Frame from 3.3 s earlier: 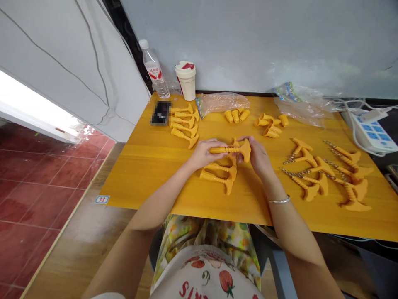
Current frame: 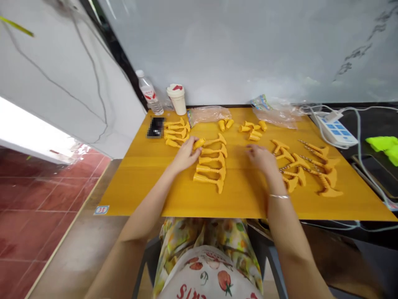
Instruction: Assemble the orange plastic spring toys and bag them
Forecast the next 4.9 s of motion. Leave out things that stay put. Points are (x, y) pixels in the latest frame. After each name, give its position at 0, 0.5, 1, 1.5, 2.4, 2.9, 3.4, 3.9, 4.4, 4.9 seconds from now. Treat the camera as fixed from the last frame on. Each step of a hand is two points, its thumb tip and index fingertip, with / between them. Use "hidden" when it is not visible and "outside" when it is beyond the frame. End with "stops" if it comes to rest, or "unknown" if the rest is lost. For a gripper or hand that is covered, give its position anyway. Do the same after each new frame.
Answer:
orange T-handle corkscrew toy: (297, 175) (297, 175) (298, 175) (298, 175) (217, 145) (216, 152) stops
orange plastic sleeve cap: (198, 144) (194, 150) (195, 152) (195, 151) (201, 147) (200, 154) stops
left hand: (200, 147)/(200, 142) (194, 154)/(194, 149) (196, 156)/(196, 150) (195, 155)/(195, 149) (203, 150)/(203, 144) (210, 156)/(210, 153) (210, 154)/(211, 150) stops
right hand: (250, 152)/(248, 149) (282, 163)/(279, 162) (277, 161)/(275, 161) (297, 172)/(294, 171) (222, 148)/(217, 144) (218, 159)/(213, 150) (228, 142)/(220, 142) (224, 143)/(223, 161) (220, 149)/(223, 162) (220, 151)/(221, 152)

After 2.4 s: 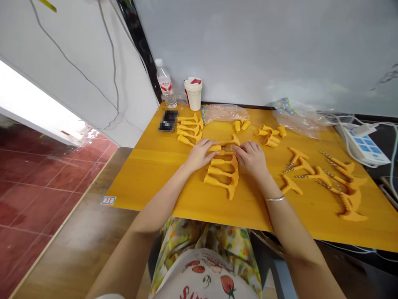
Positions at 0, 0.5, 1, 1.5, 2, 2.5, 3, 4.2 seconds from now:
orange T-handle corkscrew toy: (233, 149) (233, 157) (237, 156) (234, 157) (234, 156) (235, 156) (231, 154) (255, 141)
orange plastic sleeve cap: (215, 149) (214, 157) (216, 157) (217, 158) (217, 158) (217, 158) (215, 156) (243, 134)
left hand: (218, 153)/(218, 146) (226, 161)/(225, 157) (227, 159)/(227, 154) (225, 159)/(224, 154) (225, 160)/(225, 154) (224, 159)/(224, 153) (222, 157)/(222, 152) (221, 155)/(215, 135)
right hand: (238, 153)/(232, 148) (234, 165)/(230, 155) (248, 149)/(238, 147) (243, 148)/(239, 167) (238, 154)/(237, 169) (237, 157)/(236, 157) (241, 155)/(241, 146) (260, 149)/(261, 144)

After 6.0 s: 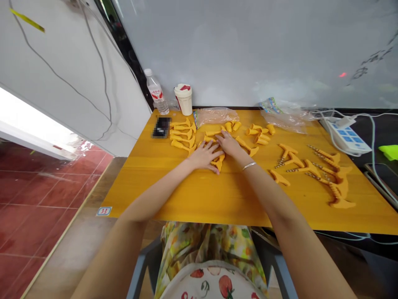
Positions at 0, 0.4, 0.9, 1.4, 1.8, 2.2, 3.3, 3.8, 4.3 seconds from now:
orange corkscrew toy with sleeve: (215, 164) (212, 163) (207, 163) stops
orange T-handle corkscrew toy: (279, 179) (279, 179) (281, 180) (258, 182) (256, 184) (251, 183) (253, 173) (251, 185) (257, 186)
orange plastic sleeve cap: (228, 126) (228, 126) (228, 126) (228, 126) (228, 126) (229, 129) (227, 168) (230, 176) (233, 179)
left hand: (219, 174)/(224, 152) (224, 176)/(227, 156) (242, 193)/(245, 173) (244, 193)/(246, 174) (233, 158)/(237, 149) (229, 126)/(233, 128) (224, 174)/(226, 169) (243, 184)/(240, 179) (243, 185)/(242, 179)
right hand: (218, 141)/(216, 135) (239, 135)/(234, 126) (290, 178)/(279, 170) (259, 183)/(258, 178) (261, 176)/(258, 172) (255, 186)/(252, 179) (260, 180)/(255, 172) (252, 195)/(248, 181) (269, 179)/(254, 175)

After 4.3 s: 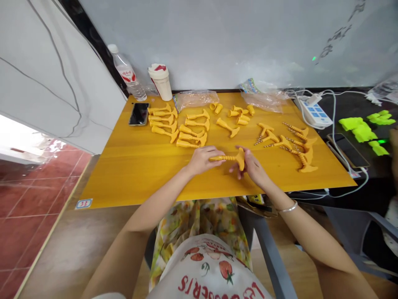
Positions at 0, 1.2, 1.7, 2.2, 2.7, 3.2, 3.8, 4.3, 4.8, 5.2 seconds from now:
orange plastic sleeve cap: (221, 123) (221, 123) (219, 127) (217, 132) stops
orange T-handle corkscrew toy: (236, 159) (234, 161) (232, 160) (231, 147) stops
orange plastic sleeve cap: (216, 158) (216, 161) (220, 157) (218, 150) (217, 144) stops
orange T-handle corkscrew toy: (271, 136) (271, 136) (271, 136) (271, 137) (271, 137) (276, 142) (236, 137) (227, 140) (235, 140) (238, 138)
orange plastic sleeve cap: hidden hidden (244, 122) (244, 122) (244, 122) (247, 119) (203, 133) (208, 138) (204, 138) (202, 137)
left hand: (224, 160)/(223, 156) (226, 162)/(223, 157) (226, 157)/(225, 155) (221, 156)/(219, 154) (233, 131)/(236, 127) (243, 120)/(245, 117) (207, 134)/(200, 132) (207, 138)/(201, 134) unknown
right hand: (245, 151)/(234, 151) (246, 151)/(236, 167) (228, 132)/(225, 129) (266, 131)/(261, 127) (264, 131)/(258, 129) (268, 126)/(266, 123) (236, 141)/(233, 136) (224, 144)/(221, 140) (233, 141)/(230, 136) (236, 143)/(232, 138)

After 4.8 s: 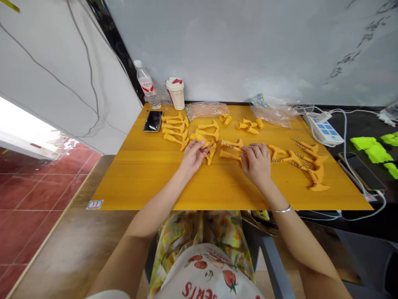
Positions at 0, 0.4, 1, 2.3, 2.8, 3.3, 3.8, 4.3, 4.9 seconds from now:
orange T-handle corkscrew toy: (245, 153) (248, 152) (235, 167) (241, 171) (239, 175) (243, 167) stops
orange plastic sleeve cap: (215, 149) (212, 148) (219, 165) (221, 168) (222, 171) (227, 166) stops
orange T-handle corkscrew toy: (277, 150) (277, 150) (277, 150) (277, 150) (277, 150) (277, 150) (280, 151) (274, 146) (263, 127)
right hand: (243, 154)/(240, 149) (246, 156)/(242, 151) (233, 167)/(231, 169) (241, 174)/(239, 178) (243, 173)/(243, 183) (245, 167)/(249, 167) (273, 161)/(273, 155) (277, 149)/(268, 145) (257, 129)/(257, 127)

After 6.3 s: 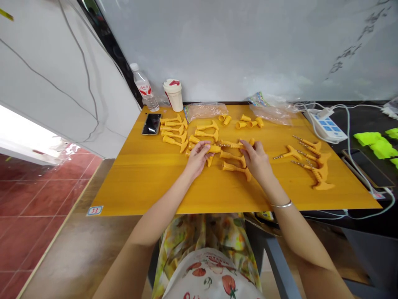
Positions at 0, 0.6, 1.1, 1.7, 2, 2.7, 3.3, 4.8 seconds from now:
orange T-handle corkscrew toy: (240, 145) (240, 146) (233, 152) (232, 163) (239, 172) (244, 172) (240, 166) (243, 133)
orange plastic sleeve cap: (214, 149) (212, 148) (213, 151) (217, 164) (220, 170) (225, 172) (223, 164) (231, 131)
left hand: (211, 145)/(209, 144) (211, 146)/(207, 144) (219, 154)/(213, 149) (225, 166)/(225, 162) (228, 173)/(227, 170) (232, 176)/(231, 171) (230, 170)/(228, 155) (228, 168)/(229, 157)
right hand: (243, 150)/(240, 141) (242, 151)/(238, 143) (234, 155)/(230, 147) (232, 164)/(229, 162) (238, 174)/(240, 171) (252, 167)/(247, 172) (242, 162)/(240, 164) (298, 150)/(296, 149)

